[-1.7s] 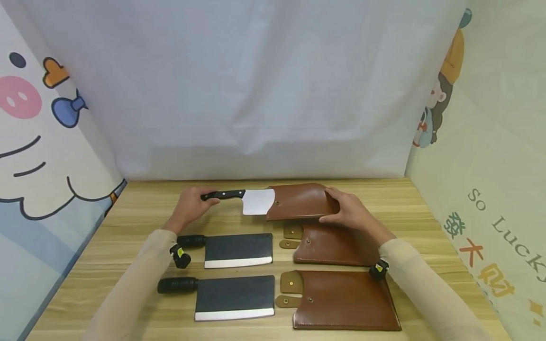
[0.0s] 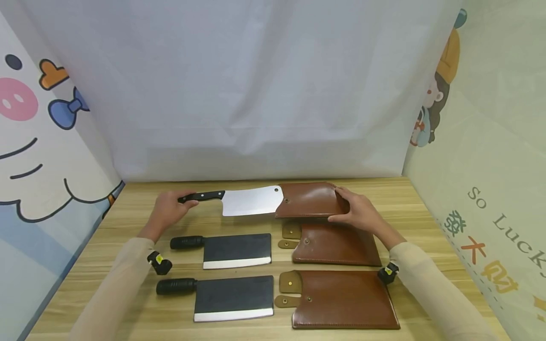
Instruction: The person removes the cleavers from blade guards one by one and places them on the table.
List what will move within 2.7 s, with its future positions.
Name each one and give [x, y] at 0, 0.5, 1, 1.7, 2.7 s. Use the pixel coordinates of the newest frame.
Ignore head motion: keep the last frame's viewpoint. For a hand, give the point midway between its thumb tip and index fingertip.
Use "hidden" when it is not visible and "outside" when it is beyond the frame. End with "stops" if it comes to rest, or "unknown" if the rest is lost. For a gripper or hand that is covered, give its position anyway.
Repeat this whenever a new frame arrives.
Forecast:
silver cleaver with black handle: [233, 202] [226, 202] [220, 208] [219, 213] [219, 217]
brown leather blade guard: [311, 200] [316, 199] [323, 199] [323, 202] [322, 204]
left hand: [199, 195] [192, 197] [185, 200] [185, 205] [186, 210]

